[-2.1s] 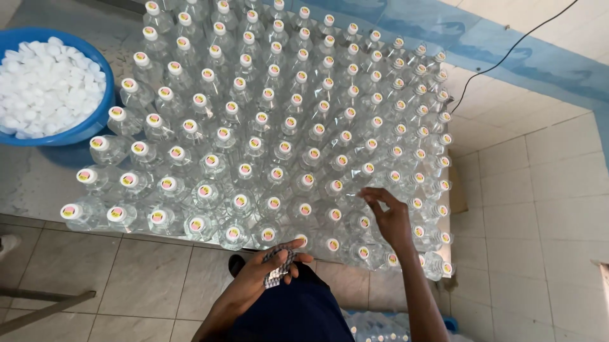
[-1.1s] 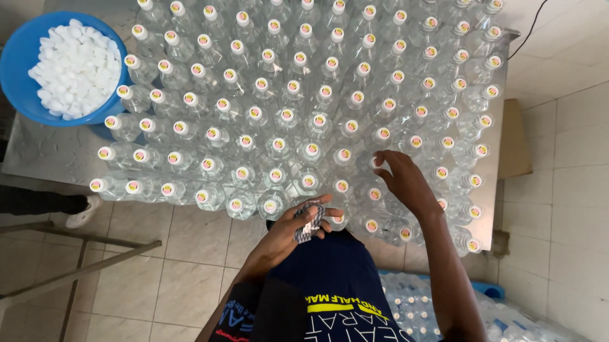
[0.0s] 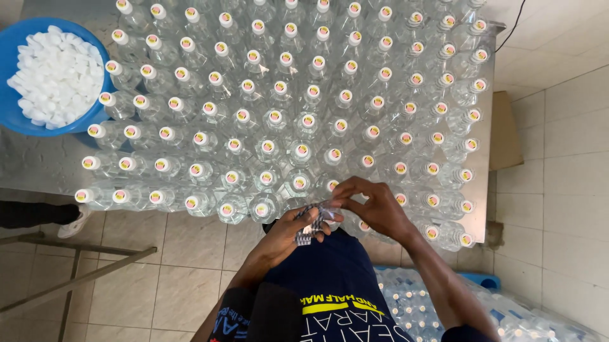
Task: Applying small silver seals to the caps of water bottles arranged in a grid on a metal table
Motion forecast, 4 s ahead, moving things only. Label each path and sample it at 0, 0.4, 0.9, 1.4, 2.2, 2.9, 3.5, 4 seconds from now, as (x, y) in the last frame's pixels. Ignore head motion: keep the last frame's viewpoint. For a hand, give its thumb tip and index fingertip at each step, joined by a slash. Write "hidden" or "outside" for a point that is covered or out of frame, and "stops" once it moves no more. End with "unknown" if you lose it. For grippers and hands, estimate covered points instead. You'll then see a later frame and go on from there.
stack of silver patterned seals: (310, 224) (293, 223) (292, 222) (292, 220) (318, 224) (297, 233) (287, 221) (286, 211)
small clear silver seal: (328, 204) (369, 124) (377, 130) (370, 128) hidden hidden hidden hidden
small clear silver seal: hidden hidden hidden hidden (324, 204) (376, 91) (377, 96) hidden
left hand: (315, 210)/(332, 207) (294, 207)/(311, 196) (292, 207)/(309, 196) (296, 206)/(311, 194) (327, 213)/(344, 204) (299, 216)/(316, 203) (287, 204)/(306, 195) (286, 194)/(311, 180)
right hand: (336, 202)/(334, 191) (374, 126)/(368, 120) (374, 139)/(374, 129) (375, 139)/(362, 125) (331, 212)/(326, 195) (382, 84)/(372, 83) (373, 107)/(377, 99) (325, 162)/(324, 138)

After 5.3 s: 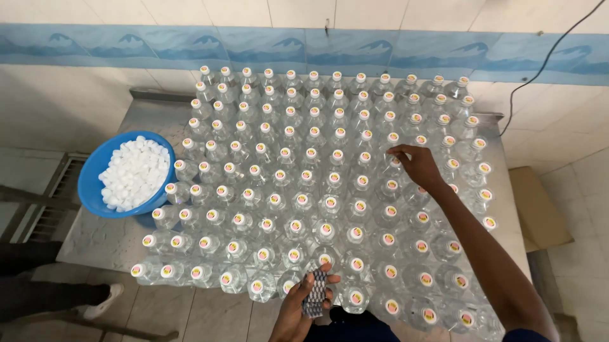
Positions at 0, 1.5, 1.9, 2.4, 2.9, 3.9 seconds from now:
stack of silver patterned seals: (315, 294) (332, 281) (328, 286) (325, 278) (317, 281) (276, 298)
small clear silver seal: hidden hidden (332, 265) (362, 165) (394, 138) hidden
left hand: (310, 275)/(329, 268) (329, 261)/(344, 253) (329, 267)/(349, 262) (321, 263)/(337, 252) (314, 264)/(329, 253) (266, 286)/(285, 269)
right hand: (398, 153)/(389, 153) (332, 273)/(320, 254) (339, 264)/(325, 242) (376, 165)/(365, 161) (393, 141)/(394, 135) (355, 150)/(347, 127)

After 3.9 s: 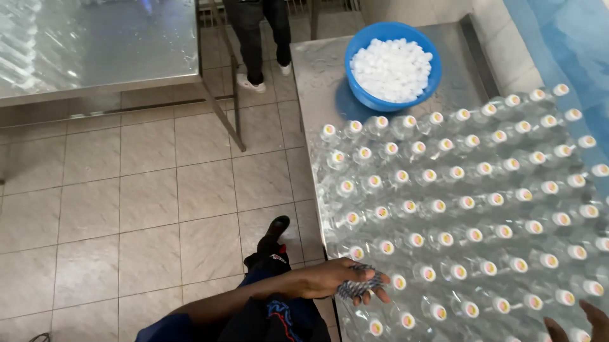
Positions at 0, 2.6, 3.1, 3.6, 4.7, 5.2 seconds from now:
stack of silver patterned seals: (361, 283) hidden hidden hidden outside (359, 336)

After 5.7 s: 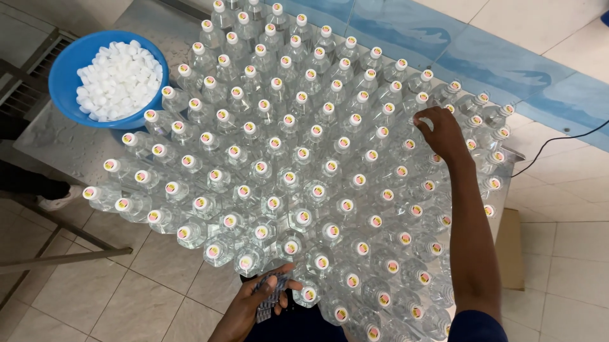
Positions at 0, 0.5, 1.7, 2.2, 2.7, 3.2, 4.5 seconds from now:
stack of silver patterned seals: (270, 294) (266, 296) (299, 279) (269, 282) (266, 285) (259, 282) (280, 279)
small clear silver seal: hidden hidden (307, 255) (418, 93) (424, 95) (422, 97) hidden
left hand: (273, 276)/(290, 265) (270, 274)/(288, 264) (305, 256)/(323, 264) (266, 259)/(283, 250) (260, 265)/(278, 254) (252, 261)/(272, 249) (277, 260)/(294, 251)
right hand: (414, 123)/(415, 121) (411, 127)/(419, 118) (308, 265)/(300, 243) (417, 96)/(418, 87) (428, 96)/(426, 91) (418, 105)/(426, 94) (418, 71)/(413, 65)

